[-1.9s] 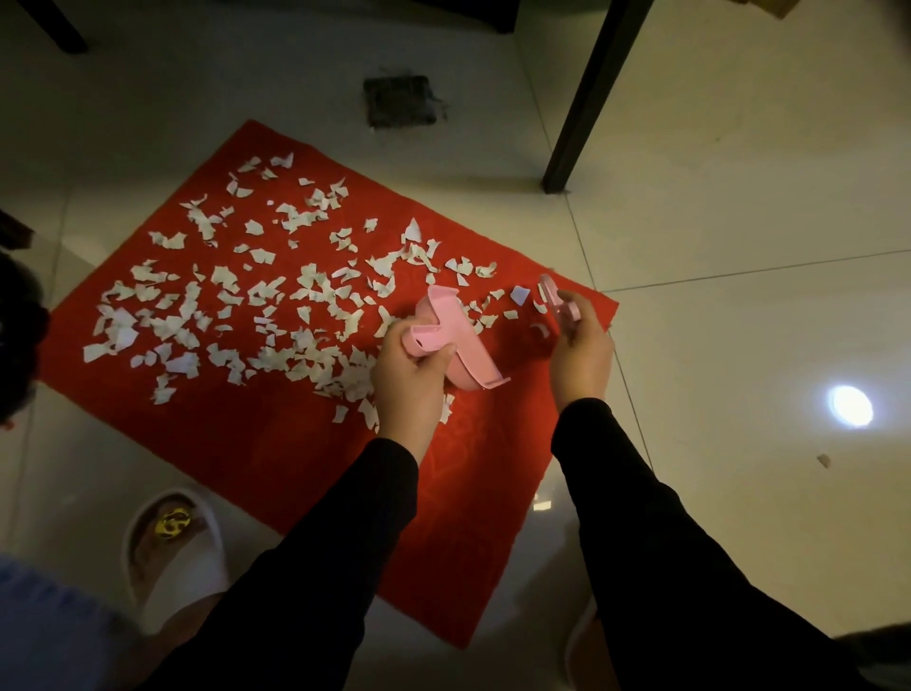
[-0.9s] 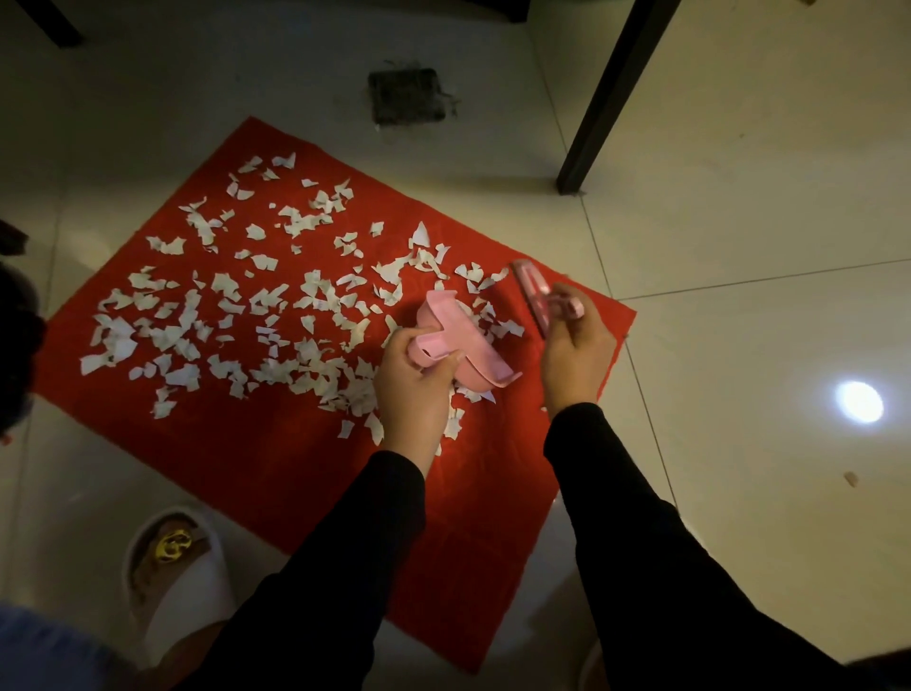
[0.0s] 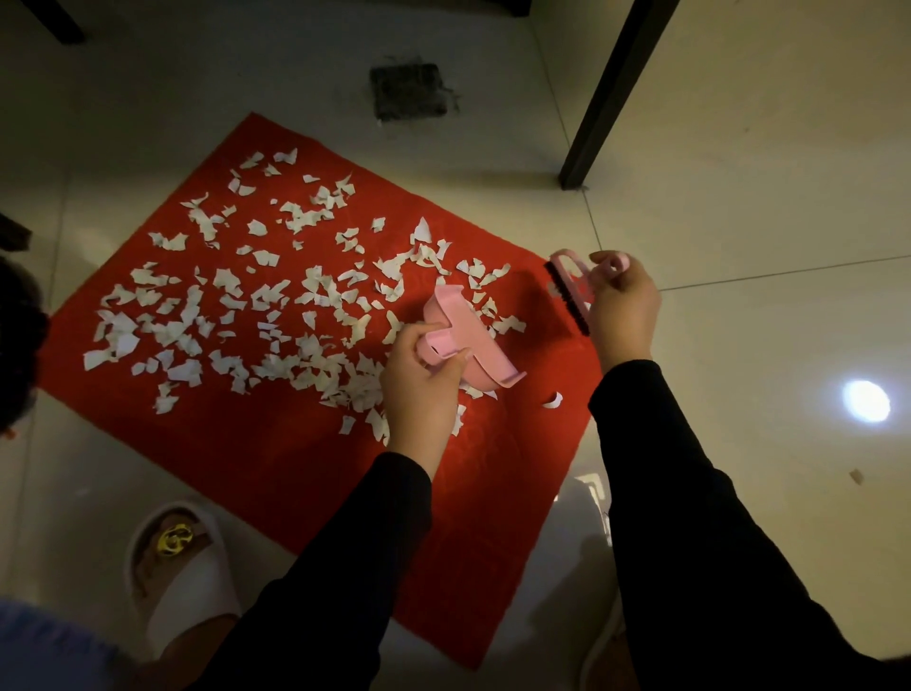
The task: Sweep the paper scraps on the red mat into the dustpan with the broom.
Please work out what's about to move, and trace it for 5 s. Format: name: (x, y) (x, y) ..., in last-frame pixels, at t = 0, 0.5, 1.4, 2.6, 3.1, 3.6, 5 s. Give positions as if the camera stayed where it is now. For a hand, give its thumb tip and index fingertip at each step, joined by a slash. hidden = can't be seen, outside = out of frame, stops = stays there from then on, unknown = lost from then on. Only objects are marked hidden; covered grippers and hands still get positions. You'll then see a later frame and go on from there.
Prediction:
small pink hand broom: (576, 288) (529, 310) (597, 296) (583, 310) (586, 302) (565, 312) (586, 333)
right hand: (609, 273)/(591, 258) (557, 289)/(542, 274) (616, 311)/(599, 292) (613, 319)/(599, 295) (619, 297)/(601, 283) (601, 297)/(586, 280) (598, 328)/(596, 314)

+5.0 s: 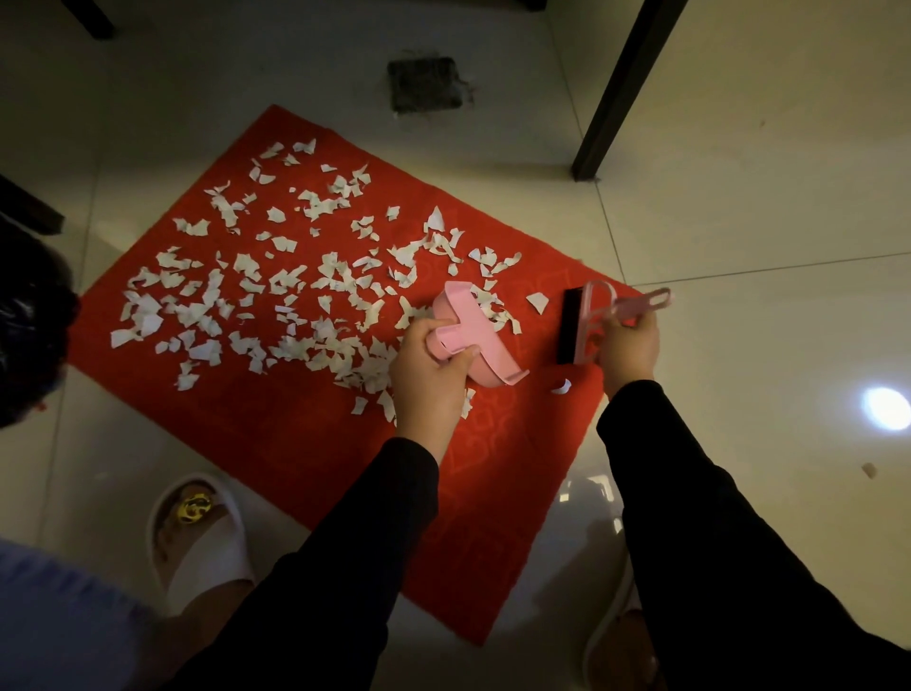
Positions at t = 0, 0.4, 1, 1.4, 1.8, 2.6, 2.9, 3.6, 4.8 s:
pink dustpan: (473, 333) (479, 336) (481, 343) (506, 384) (500, 392) (455, 368) (437, 349) (423, 321) (417, 279)
small pink hand broom: (595, 319) (566, 328) (594, 330) (609, 354) (588, 340) (540, 332) (555, 315) (520, 312) (484, 248)
left hand: (473, 346)/(453, 325) (479, 347)/(459, 327) (482, 353)/(466, 333) (506, 392)/(494, 370) (504, 405)/(487, 376) (452, 378)/(434, 356) (434, 355)/(414, 337) (420, 328)/(396, 310) (418, 289)/(397, 271)
right hand: (607, 314)/(606, 300) (587, 326)/(585, 311) (612, 331)/(612, 312) (635, 326)/(624, 329) (605, 338)/(604, 333) (554, 318)/(547, 309) (572, 312)/(562, 303) (542, 298)/(537, 285) (508, 255)/(495, 241)

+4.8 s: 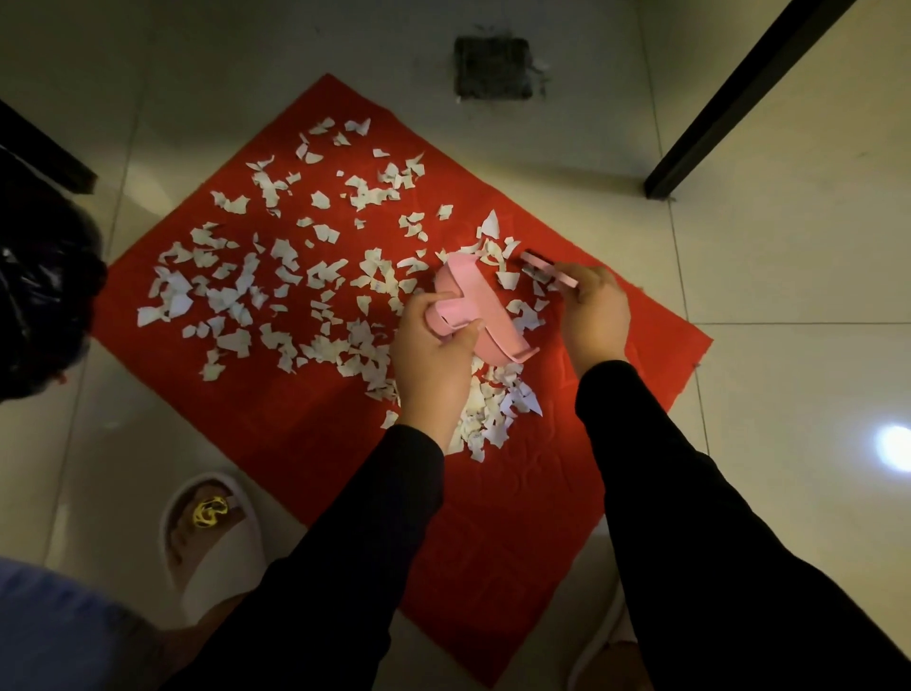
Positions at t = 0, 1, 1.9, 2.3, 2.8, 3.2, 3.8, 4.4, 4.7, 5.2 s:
pink dustpan: (480, 309) (468, 336) (466, 348) (466, 352) (471, 355) (457, 364) (441, 341) (421, 320) (429, 300) (417, 273)
small pink hand broom: (547, 271) (562, 287) (562, 317) (609, 316) (603, 311) (550, 323) (574, 298) (543, 294) (536, 268) (503, 208)
white paper scraps: (367, 296) (361, 309) (359, 315) (359, 320) (360, 320) (359, 321) (340, 320) (347, 309) (349, 299) (464, 338)
left hand: (479, 319)/(460, 298) (465, 345)/(444, 327) (463, 357)/(441, 333) (464, 361)/(439, 335) (470, 364)/(446, 340) (459, 374)/(438, 350) (443, 351)/(421, 335) (419, 323)/(394, 307) (428, 307)/(406, 289) (416, 284)/(397, 263)
right hand: (573, 282)/(559, 264) (592, 265)/(580, 267) (591, 303)/(580, 306) (637, 304)/(628, 308) (637, 302)/(627, 301) (587, 309)/(578, 307) (607, 286)/(595, 285) (582, 254)/(569, 265) (567, 256)/(565, 239) (542, 235)/(515, 204)

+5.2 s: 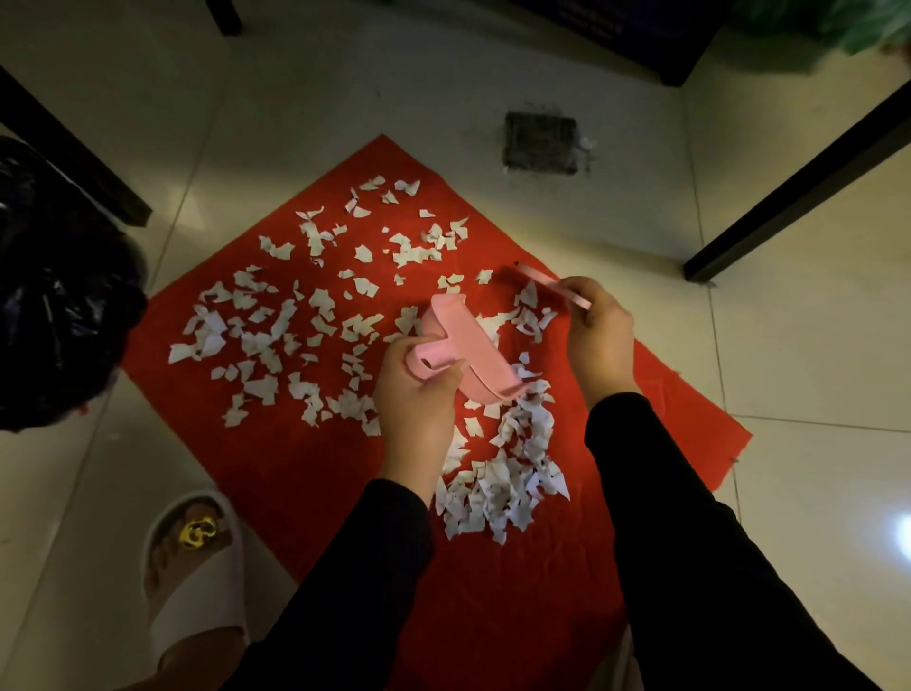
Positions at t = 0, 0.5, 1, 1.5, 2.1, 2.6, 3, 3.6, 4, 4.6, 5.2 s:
pink dustpan: (463, 349) (449, 359) (438, 365) (418, 371) (420, 373) (435, 364) (431, 362) (416, 350) (407, 313) (377, 309) (379, 311)
small pink hand broom: (549, 286) (541, 313) (529, 331) (522, 294) (541, 301) (552, 307) (523, 326) (516, 318) (489, 243) (478, 255) (487, 254)
white paper scraps: (498, 413) (497, 422) (492, 424) (486, 425) (489, 427) (494, 426) (492, 429) (488, 427) (478, 414) (452, 402) (450, 404)
left hand: (460, 360)/(443, 338) (446, 369)/(425, 350) (437, 376)/(416, 356) (420, 384)/(395, 361) (417, 383)/(394, 364) (432, 374)/(412, 353) (429, 373)/(408, 353) (414, 362)/(390, 342) (405, 325)/(383, 303) (373, 320)/(347, 299) (376, 324)/(352, 304)
right hand: (587, 317)/(561, 284) (581, 310)/(554, 298) (555, 310)/(538, 303) (562, 301)/(538, 284) (581, 312)/(557, 288) (587, 284)/(572, 278) (541, 292)/(532, 296) (539, 285)/(528, 289) (513, 251)/(497, 235) (510, 246)/(490, 234) (518, 246)/(501, 238)

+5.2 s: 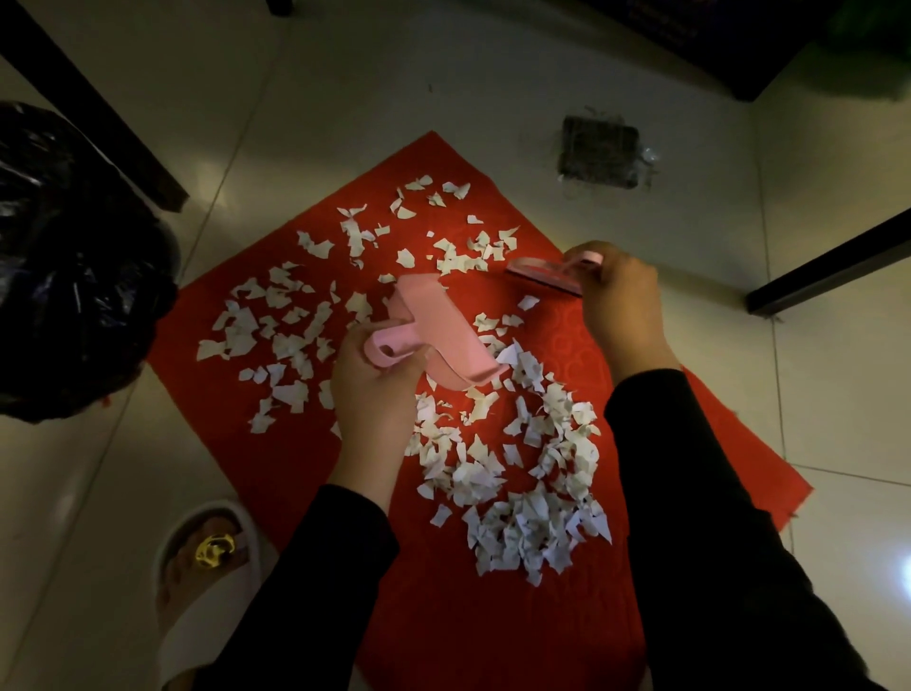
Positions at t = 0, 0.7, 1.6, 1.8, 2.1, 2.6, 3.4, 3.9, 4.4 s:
pink dustpan: (433, 332) (442, 334) (443, 336) (438, 328) (437, 296) (425, 251) (419, 264) (407, 275) (393, 244)
small pink hand broom: (549, 275) (549, 311) (560, 304) (551, 316) (540, 277) (500, 208) (483, 252) (471, 266) (471, 222)
white paper scraps: (495, 435) (497, 436) (497, 437) (496, 436) (499, 434) (486, 416) (483, 410) (481, 412) (475, 401)
left hand: (428, 346)/(404, 322) (438, 350)/(418, 328) (437, 351)/(414, 328) (434, 342)/(409, 319) (432, 310)/(409, 288) (423, 262)/(396, 239) (419, 275)/(394, 256) (406, 281)/(384, 266) (389, 252)/(366, 236)
right hand: (586, 269)/(566, 258) (582, 303)/(565, 288) (594, 274)/(588, 271) (584, 288)/(572, 279) (558, 250)/(550, 247) (535, 238)/(506, 200) (515, 254)/(491, 245) (502, 268)/(478, 260) (497, 220)/(482, 207)

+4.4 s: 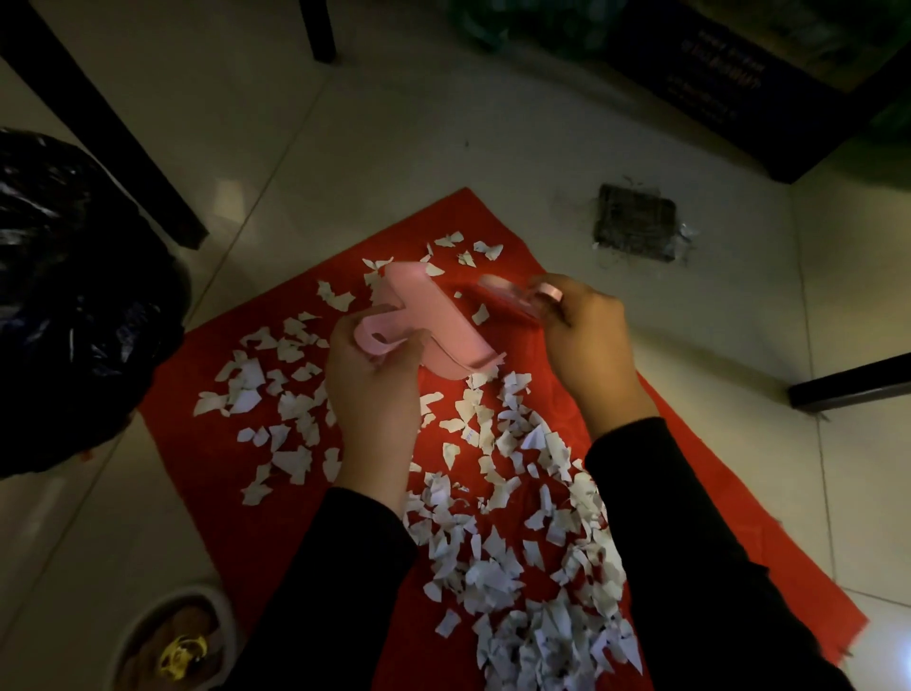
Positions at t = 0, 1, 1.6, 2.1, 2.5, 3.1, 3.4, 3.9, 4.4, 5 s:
pink dustpan: (427, 321) (396, 285) (400, 299) (393, 326) (397, 323) (400, 326) (403, 335) (406, 345) (382, 368) (336, 336)
small pink hand broom: (511, 298) (453, 255) (467, 277) (467, 265) (489, 255) (487, 245) (483, 296) (486, 304) (499, 337) (422, 266)
white paper scraps: (501, 499) (476, 450) (477, 452) (481, 466) (483, 463) (483, 469) (485, 471) (485, 473) (487, 502) (461, 476)
left hand: (422, 328)/(399, 309) (396, 294)/(374, 277) (399, 308)/(375, 292) (390, 335)/(367, 317) (395, 335)/(368, 316) (400, 335)/(372, 317) (398, 346)/(372, 330) (401, 354)/(379, 338) (379, 379)/(355, 363) (331, 342)/(305, 327)
right hand: (540, 299)/(523, 283) (492, 255)/(463, 237) (508, 284)/(478, 267) (502, 270)/(478, 255) (517, 252)/(502, 237) (523, 233)/(500, 219) (522, 299)/(494, 287) (517, 309)/(495, 294) (540, 331)/(509, 311) (453, 273)/(433, 254)

